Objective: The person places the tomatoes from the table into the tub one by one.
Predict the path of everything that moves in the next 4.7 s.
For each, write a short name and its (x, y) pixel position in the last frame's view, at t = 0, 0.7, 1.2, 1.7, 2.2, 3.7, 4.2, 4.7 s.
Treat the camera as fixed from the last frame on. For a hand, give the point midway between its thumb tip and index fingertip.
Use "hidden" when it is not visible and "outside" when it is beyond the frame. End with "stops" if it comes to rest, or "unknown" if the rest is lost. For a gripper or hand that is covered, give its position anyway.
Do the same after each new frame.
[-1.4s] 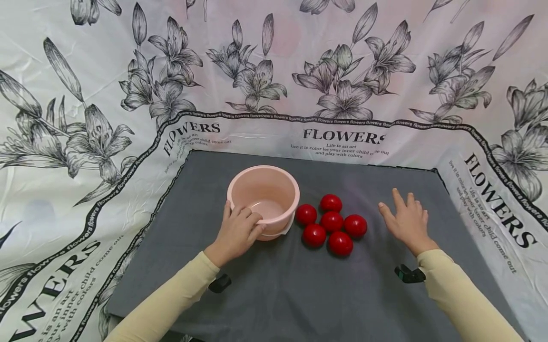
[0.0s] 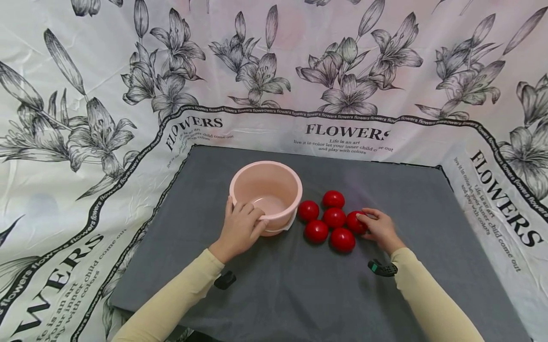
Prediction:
red tomato: (357, 222) (358, 222) (366, 206) (345, 165) (288, 165) (264, 194) (264, 199) (264, 199)
right hand: (362, 211) (363, 211) (373, 195) (350, 153) (292, 154) (264, 186) (267, 183) (266, 179)

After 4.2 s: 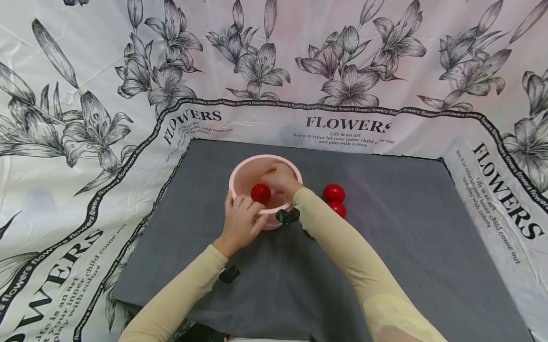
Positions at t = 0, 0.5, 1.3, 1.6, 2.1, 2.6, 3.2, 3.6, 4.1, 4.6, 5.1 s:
red tomato: (342, 233) (342, 233) (342, 233) (342, 233) (342, 233) (342, 233) (342, 233) (343, 232) (341, 233) (343, 234) (354, 214)
right hand: (267, 178) (266, 174) (339, 130) (378, 143) (395, 180) (371, 206) (352, 219) (345, 223) (342, 225) (344, 224) (356, 204)

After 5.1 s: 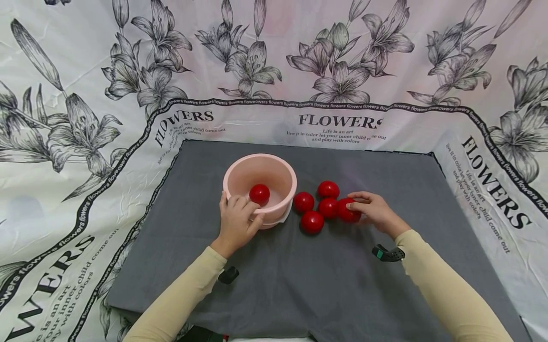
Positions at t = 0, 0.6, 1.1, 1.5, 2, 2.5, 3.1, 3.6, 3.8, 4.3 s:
red tomato: (348, 210) (344, 176) (308, 160) (281, 167) (266, 175) (262, 181) (264, 192) stops
right hand: (350, 201) (346, 167) (311, 150) (283, 159) (267, 168) (263, 175) (264, 172) (265, 170) (273, 163) (328, 154)

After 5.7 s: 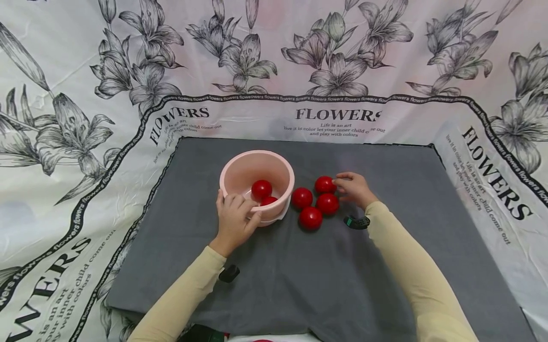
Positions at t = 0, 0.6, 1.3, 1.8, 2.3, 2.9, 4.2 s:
red tomato: (325, 185) (318, 186) (313, 184) (314, 184) (310, 181) (313, 177) (259, 169)
right hand: (338, 178) (324, 179) (318, 177) (322, 176) (315, 174) (319, 167) (264, 160)

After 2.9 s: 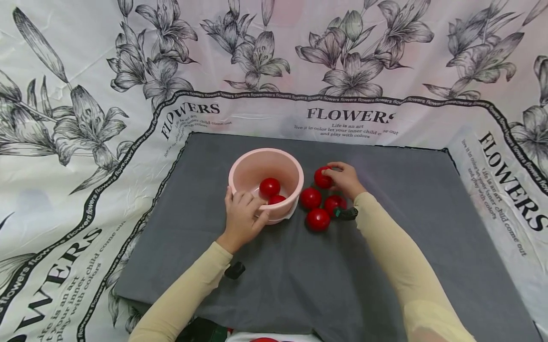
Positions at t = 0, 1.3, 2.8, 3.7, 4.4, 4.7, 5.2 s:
red tomato: (325, 178) (271, 168) (268, 187) stops
right hand: (329, 168) (274, 159) (269, 169) (322, 150) (373, 182) (367, 190) (360, 196)

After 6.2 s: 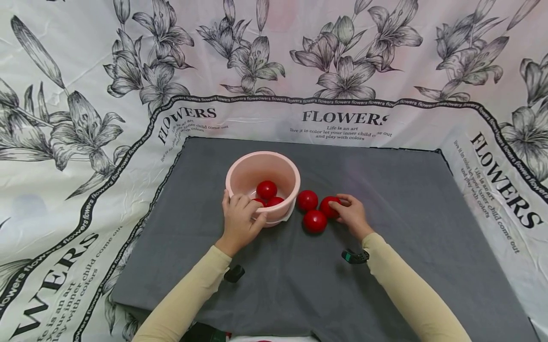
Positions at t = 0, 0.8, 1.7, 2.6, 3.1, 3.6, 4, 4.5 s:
red tomato: (330, 207) (330, 207) (330, 191) (285, 159) (266, 172) (262, 180) (262, 182) (257, 187)
right hand: (337, 198) (336, 197) (336, 181) (289, 150) (270, 164) (264, 171) (263, 175) (262, 177)

